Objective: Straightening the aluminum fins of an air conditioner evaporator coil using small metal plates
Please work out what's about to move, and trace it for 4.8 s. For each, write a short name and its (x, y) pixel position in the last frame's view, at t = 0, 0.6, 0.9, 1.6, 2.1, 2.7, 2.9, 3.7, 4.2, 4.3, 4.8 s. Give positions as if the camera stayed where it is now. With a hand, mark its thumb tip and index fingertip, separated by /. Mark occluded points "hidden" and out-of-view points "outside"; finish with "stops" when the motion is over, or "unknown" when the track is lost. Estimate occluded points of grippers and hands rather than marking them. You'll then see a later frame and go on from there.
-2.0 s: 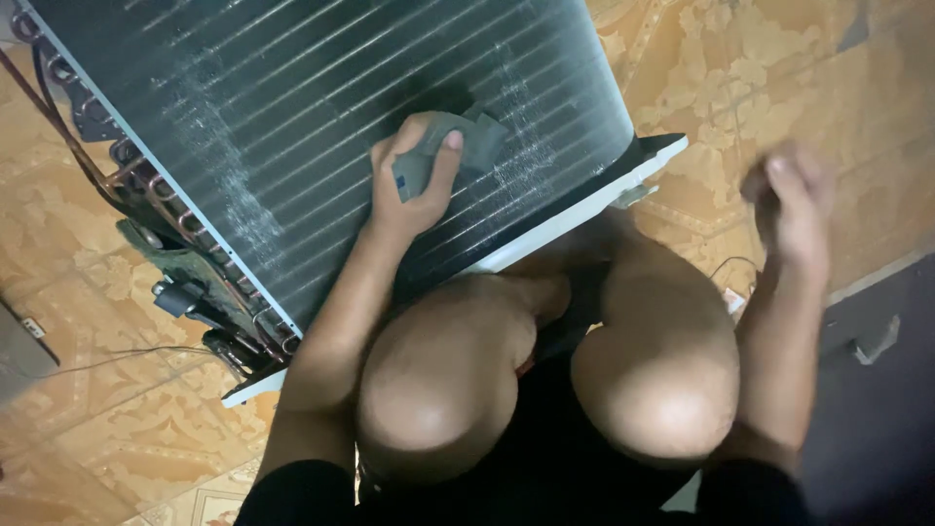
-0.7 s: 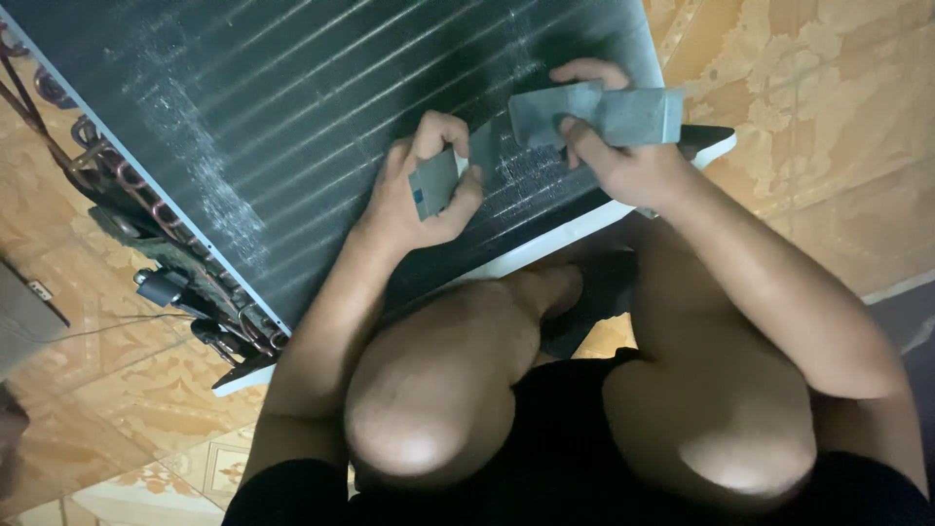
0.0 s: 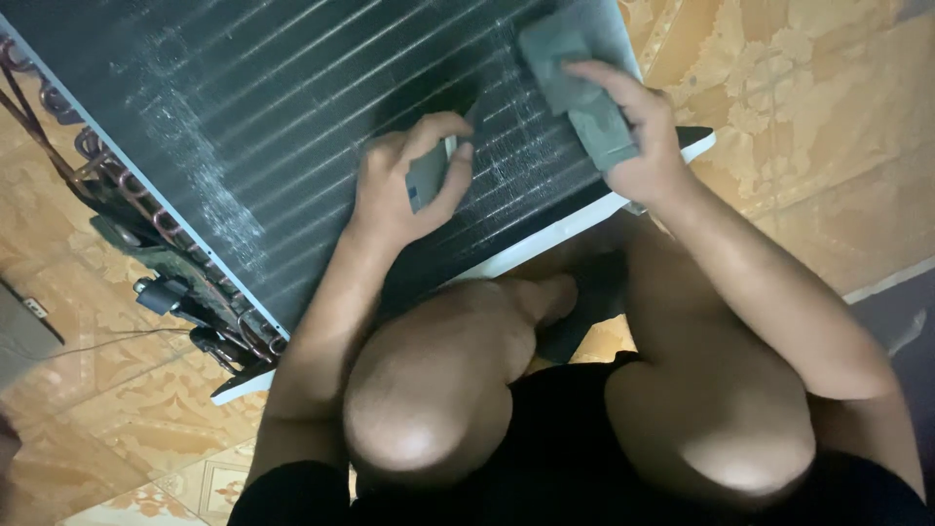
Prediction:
metal plate with white tape band and blue mark: (435, 165) (444, 182) (435, 162) (428, 151) (427, 147) (426, 152) stops
creased gray metal plate: (579, 91) (580, 67) (581, 62) (589, 62) (591, 68) (561, 98) (548, 103) (588, 70) (582, 69) (579, 69) (578, 59)
left hand: (463, 147)/(462, 128) (479, 175)/(467, 140) (471, 163)/(450, 132) (467, 145)/(435, 117) (458, 140)/(441, 110) (449, 146)/(440, 113) (451, 148)/(445, 112) (449, 150)/(439, 116) (449, 149)/(441, 118) (449, 149)/(442, 120) (452, 156)/(445, 118)
right hand: (581, 111)/(568, 64) (591, 104)/(599, 25) (584, 92)/(581, 31) (576, 90)/(589, 71) (560, 75)/(565, 30) (530, 102)/(520, 46) (512, 126)/(515, 58) (540, 84)/(546, 24) (546, 85)/(542, 28) (548, 83)/(541, 28) (537, 82)/(525, 44)

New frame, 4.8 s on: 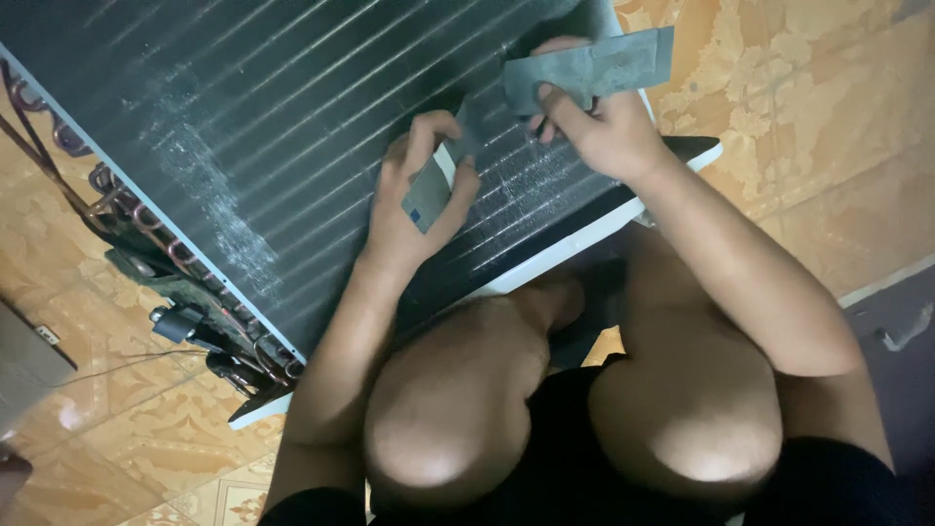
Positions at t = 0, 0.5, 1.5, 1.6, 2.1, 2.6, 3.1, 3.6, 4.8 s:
metal plate with white tape band and blue mark: (440, 169) (440, 171) (450, 185) (451, 190) (477, 216) (478, 216) (474, 211) (475, 213) (463, 201)
creased gray metal plate: (589, 70) (597, 75) (582, 81) (572, 88) (607, 91) (575, 119) (573, 113) (571, 123) (606, 116)
left hand: (465, 168)/(458, 132) (467, 163)/(447, 131) (482, 169)/(464, 150) (489, 171)/(466, 157) (531, 237)/(508, 185) (530, 227)/(512, 179) (525, 215)/(506, 180) (529, 223)/(507, 180) (499, 221)/(484, 193)
right hand: (547, 93)/(535, 56) (555, 91)/(548, 45) (549, 103)/(538, 46) (542, 111)/(526, 56) (563, 118)/(548, 98) (545, 123)/(537, 101) (560, 100)/(544, 95) (549, 120)/(545, 107) (627, 110)/(619, 95)

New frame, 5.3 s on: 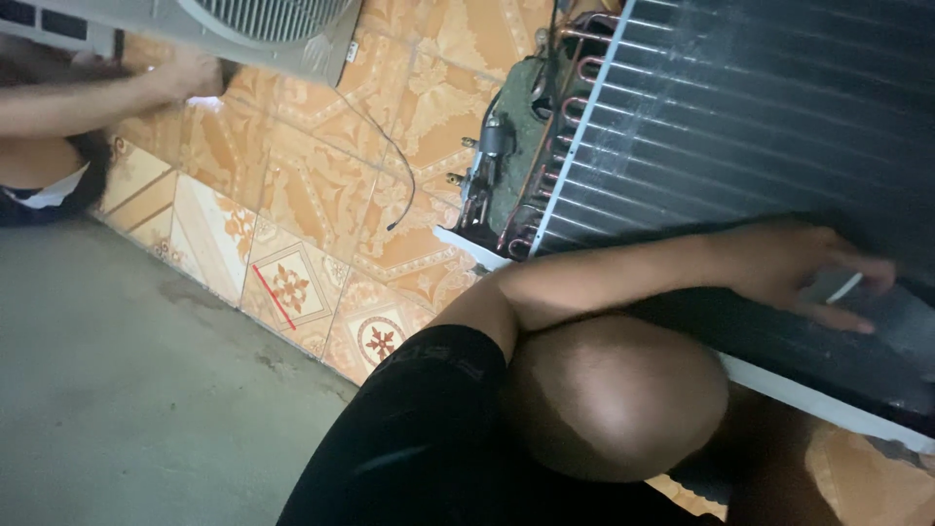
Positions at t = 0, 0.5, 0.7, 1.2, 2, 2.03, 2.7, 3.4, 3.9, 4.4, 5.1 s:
metal plate with white tape band and blue mark: (839, 286) (848, 292) (848, 284) (839, 290) (467, 256) (448, 258) (472, 307) (553, 308) (607, 292) (788, 264) (792, 277)
creased gray metal plate: outside outside outside outside outside outside outside outside outside (913, 389) (904, 358)
left hand: (853, 323)/(870, 300) (867, 328)/(881, 303) (868, 326)/(874, 302) (869, 331)/(884, 292) (514, 279)/(501, 245) (490, 274)/(474, 243) (497, 311)/(473, 294) (575, 321)/(561, 298) (616, 305)/(631, 275) (813, 267)/(821, 271) (842, 293)/(832, 294)

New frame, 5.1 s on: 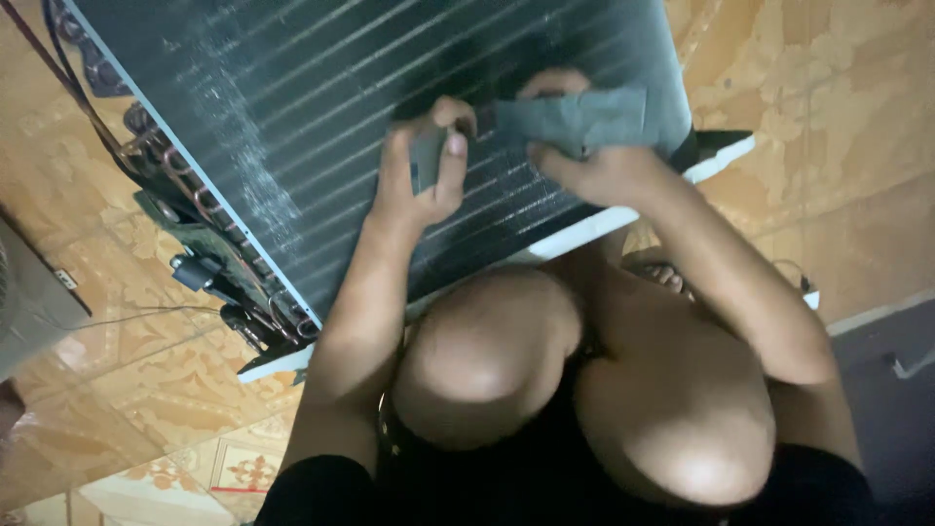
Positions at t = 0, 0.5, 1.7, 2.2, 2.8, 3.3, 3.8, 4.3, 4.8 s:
metal plate with white tape band and blue mark: (435, 150) (445, 184) (451, 155) (444, 163) (458, 153) (474, 164) stops
creased gray metal plate: (573, 120) (566, 157) (588, 132) (593, 153) (591, 151) (596, 145) (590, 149) stops
left hand: (465, 134)/(477, 131) (473, 159)/(491, 161) (481, 140)/(461, 126) (491, 158)/(475, 146) (490, 149)/(482, 142) (504, 168)/(495, 151) stops
right hand: (542, 149)/(530, 98) (530, 169)/(528, 123) (551, 138)/(565, 84) (558, 153)/(567, 114) (560, 141)/(560, 125) (576, 134)/(571, 112) (568, 135)/(563, 118) (559, 134)/(557, 117) (560, 130)/(549, 121)

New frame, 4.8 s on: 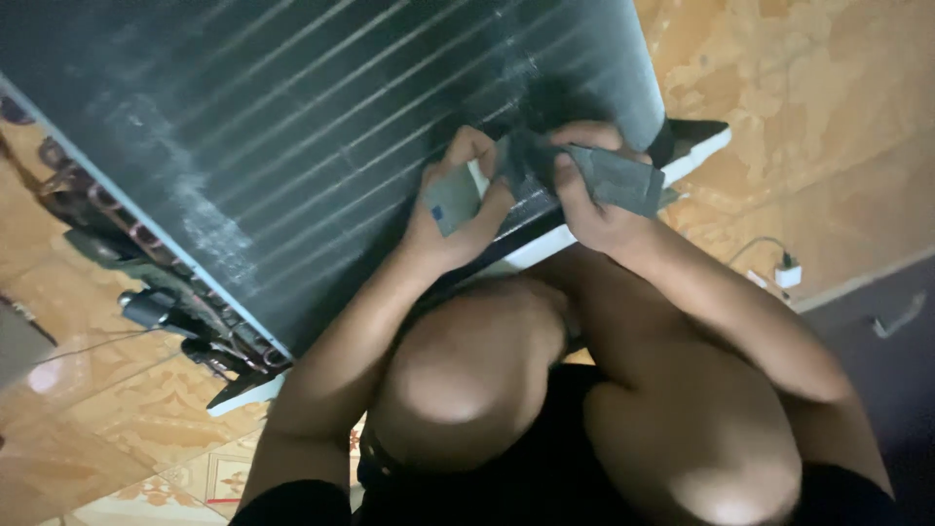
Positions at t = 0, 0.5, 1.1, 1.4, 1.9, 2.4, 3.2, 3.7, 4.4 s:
metal plate with white tape band and blue mark: (467, 187) (482, 191) (497, 189) (503, 180) (504, 188) (499, 186) (423, 141) (450, 159) (455, 158)
creased gray metal plate: (595, 174) (602, 178) (609, 186) (609, 187) (600, 196) (607, 188) (616, 163) (601, 168) (597, 154)
left hand: (501, 187)/(491, 177) (511, 197)/(503, 180) (528, 200)/(526, 152) (538, 195)/(533, 154) (540, 206)/(522, 173) (544, 211)/(520, 172) (477, 159)/(453, 137) (488, 174)/(470, 152) (495, 173)/(469, 147)
right hand: (565, 154)/(553, 143) (566, 165)/(571, 148) (571, 172)/(594, 155) (566, 175)/(576, 147) (556, 176)/(553, 157) (562, 164)/(563, 150) (572, 149)/(574, 133) (552, 145)/(565, 111) (543, 139)/(563, 91)

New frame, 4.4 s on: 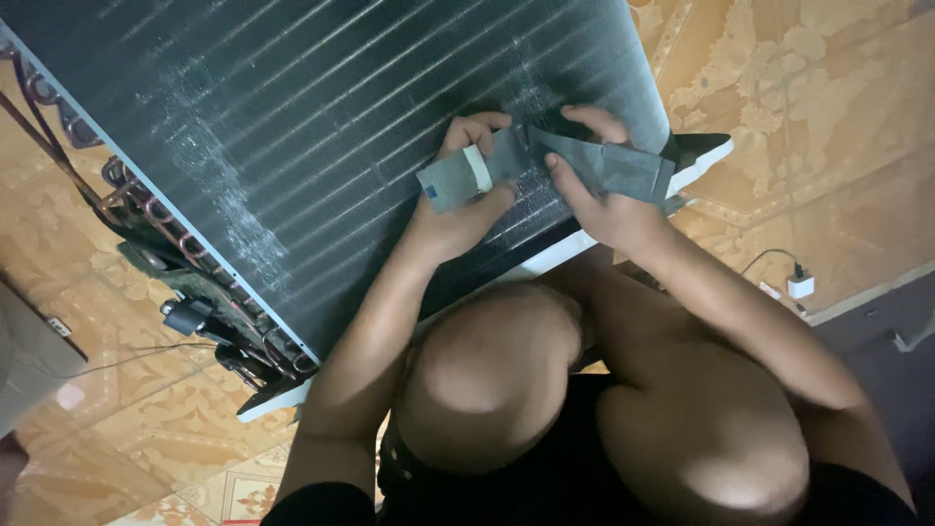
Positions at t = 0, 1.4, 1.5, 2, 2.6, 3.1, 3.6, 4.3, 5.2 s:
metal plate with white tape band and blue mark: (472, 169) (483, 192) (483, 191) (432, 180) (428, 181) (440, 187) (436, 174) (457, 169) (464, 178)
creased gray metal plate: (602, 165) (595, 186) (590, 190) (611, 186) (607, 208) (600, 193) (598, 211) (594, 176) (588, 190)
left hand: (508, 184)/(485, 160) (534, 195)/(505, 180) (533, 195)/(501, 182) (476, 170)/(470, 161) (447, 156)/(443, 161) (451, 153)/(459, 150) (429, 133)/(449, 124) (485, 166)/(484, 134) (504, 166)/(496, 156)
right hand: (552, 152)/(570, 109) (551, 170)/(555, 150) (552, 176)/(552, 159) (583, 162)/(576, 133) (583, 180)/(559, 134) (551, 165)/(565, 114) (560, 173)/(553, 140) (545, 172)/(553, 121) (543, 186)/(554, 152)

